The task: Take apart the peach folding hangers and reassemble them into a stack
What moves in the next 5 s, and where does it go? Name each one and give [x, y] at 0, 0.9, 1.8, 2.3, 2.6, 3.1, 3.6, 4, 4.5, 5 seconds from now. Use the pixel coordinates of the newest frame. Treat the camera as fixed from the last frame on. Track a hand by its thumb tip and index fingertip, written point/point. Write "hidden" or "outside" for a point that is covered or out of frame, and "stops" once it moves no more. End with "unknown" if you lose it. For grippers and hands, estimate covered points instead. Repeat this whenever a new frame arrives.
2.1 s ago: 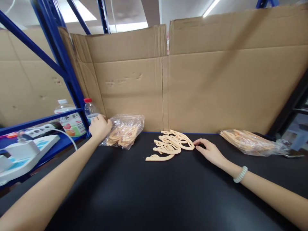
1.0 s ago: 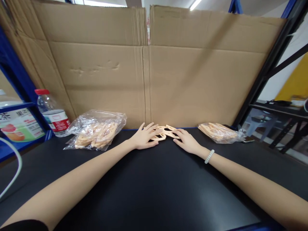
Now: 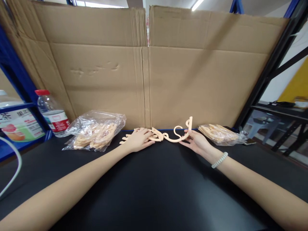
peach folding hanger: [180, 134] [165, 142] [157, 147] [147, 148] [156, 158] [150, 179] [147, 181] [146, 177] [146, 166] [147, 169]
small peach hanger tip: hidden hidden [172, 148] [182, 138] [179, 142] [176, 152] [174, 154] [176, 153] [177, 144] [174, 149]
left hand: [154, 141]/[154, 137] [167, 163]/[163, 142] [155, 151]/[153, 156] [143, 142]/[144, 146] [149, 147]/[152, 162] [162, 165]/[162, 174] [164, 166]/[157, 180] [165, 163]/[159, 177] [152, 147]/[159, 146] [151, 156]/[158, 144]
right hand: [186, 131]/[185, 132] [175, 151]/[168, 146] [169, 151]/[172, 154] [174, 143]/[175, 145] [168, 153]/[170, 151] [164, 162]/[164, 163] [165, 162]/[164, 168] [164, 161]/[162, 169] [177, 153]/[174, 136] [180, 152]/[176, 138]

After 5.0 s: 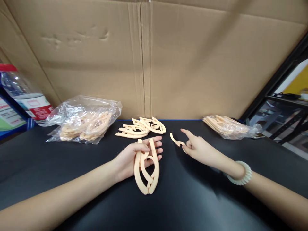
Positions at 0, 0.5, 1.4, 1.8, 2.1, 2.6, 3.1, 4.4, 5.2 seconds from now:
peach folding hanger: [147, 167] [152, 169] [156, 159] [154, 161] [147, 152] [147, 151] [151, 153] [154, 156] [151, 156]
curved peach hanger arm: hidden [159, 165] [180, 153] [180, 154] [186, 144] [171, 146] [172, 141] stops
small peach hanger tip: hidden hidden hidden hidden hidden hidden hidden [155, 142] [154, 154]
peach hanger hook: hidden hidden hidden hidden hidden hidden hidden [163, 156] [159, 177]
left hand: [152, 151]/[159, 137] [160, 150]/[162, 138] [157, 148]/[160, 161] [157, 147]/[156, 166] [148, 137]/[146, 153] [152, 140]/[150, 152] [157, 147]/[153, 144] [161, 153]/[159, 146] [153, 147]/[159, 145]
right hand: [184, 145]/[180, 130] [167, 180]/[158, 174] [170, 166]/[170, 169] [167, 168]/[172, 177] [173, 161]/[170, 164] [171, 161]/[167, 164] [182, 149]/[175, 149] [175, 164]/[161, 161] [170, 170]/[162, 160]

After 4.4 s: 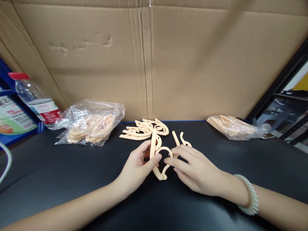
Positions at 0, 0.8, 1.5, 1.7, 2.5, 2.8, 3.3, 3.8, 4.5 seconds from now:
peach folding hanger: [157, 158] [155, 158] [161, 159] [162, 163] [153, 176] [143, 176] [152, 165] [155, 163] [155, 152]
small peach hanger tip: [158, 144] [158, 156] [189, 170] [189, 180] [182, 166] [195, 135] [185, 139] [183, 135] [183, 135]
peach hanger hook: [167, 158] [163, 179] [158, 181] [156, 180] [153, 194] [148, 182] [158, 161] [163, 158] hidden
left hand: [165, 155]/[163, 148] [157, 149]/[163, 147] [158, 156]/[165, 146] [160, 161]/[168, 152] [162, 160]/[162, 167] [158, 146]/[160, 155] [149, 140]/[147, 146] [151, 138]/[146, 147] [168, 174]/[179, 170]
right hand: [179, 166]/[165, 163] [174, 172]/[166, 162] [175, 149]/[176, 153] [172, 159]/[171, 170] [173, 166]/[175, 180] [196, 130]/[188, 134] [187, 144]/[177, 144] [178, 175]/[165, 164] [174, 176]/[178, 176]

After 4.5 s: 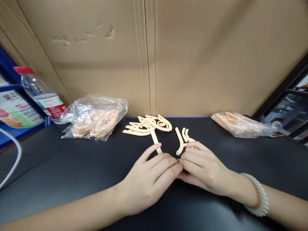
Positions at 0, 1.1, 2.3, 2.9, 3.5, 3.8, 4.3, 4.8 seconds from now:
peach folding hanger: [158, 148] [154, 158] [160, 142] [155, 140] stops
peach hanger hook: hidden [180, 169] [169, 144] stops
left hand: [172, 170]/[183, 166] [172, 171]/[169, 179] [159, 154]/[166, 155] [161, 153]/[164, 154] [162, 154]/[164, 155] [161, 154]/[163, 153] [167, 168]/[174, 157] [176, 190]/[184, 184]
right hand: [178, 171]/[182, 171] [174, 181]/[178, 178] [177, 155]/[171, 146] [184, 149]/[179, 142] [188, 143]/[183, 142] [183, 152]/[178, 150] [181, 150]/[177, 152] [184, 143]/[179, 143]

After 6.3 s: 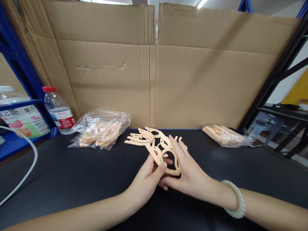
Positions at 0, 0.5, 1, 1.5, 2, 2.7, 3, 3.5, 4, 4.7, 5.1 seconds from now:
peach folding hanger: [167, 159] [170, 159] [165, 159] [159, 156] [168, 160] [160, 181] [158, 185] [158, 187] [155, 177] [151, 169] [156, 172]
small peach hanger tip: hidden hidden [188, 151] [189, 136] [198, 140] [194, 162] [194, 164] [199, 179] [197, 145] [185, 144] [184, 143]
left hand: [169, 161]/[167, 156] [167, 172]/[167, 168] [163, 167]/[162, 174] [158, 159]/[158, 165] [162, 166]/[164, 164] [173, 168]/[171, 175] [172, 170]/[168, 183] [173, 174]/[168, 187] [170, 162]/[168, 176] [159, 154]/[165, 155] [161, 156]/[167, 154]
right hand: [163, 178]/[170, 135] [174, 164]/[175, 165] [181, 158]/[181, 165] [189, 143]/[190, 149] [184, 151]/[186, 152] [178, 165]/[174, 167] [178, 168]/[174, 171] [181, 174]/[171, 179] [187, 148]/[182, 152] [186, 143]/[184, 140] [182, 148]/[179, 146]

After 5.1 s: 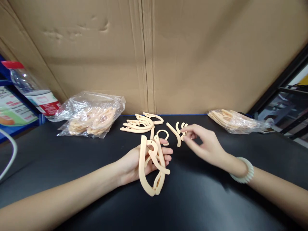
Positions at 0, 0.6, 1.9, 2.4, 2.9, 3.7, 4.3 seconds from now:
peach folding hanger: [153, 166] [153, 165] [164, 163] [162, 160] [161, 156] [150, 154] [152, 155]
curved peach hanger arm: hidden hidden [175, 160] [179, 163] [191, 153] [195, 142] [170, 133]
left hand: [159, 146]/[166, 144] [163, 147]/[165, 146] [166, 154]/[165, 158] [157, 145]/[157, 154] [161, 150]/[162, 159] [152, 141]/[152, 157] [154, 142]/[153, 158]
right hand: [185, 137]/[181, 134] [167, 182]/[159, 180] [179, 165]/[178, 169] [178, 162]/[180, 165] [175, 161]/[179, 167] [183, 156]/[178, 159] [176, 143]/[170, 146]

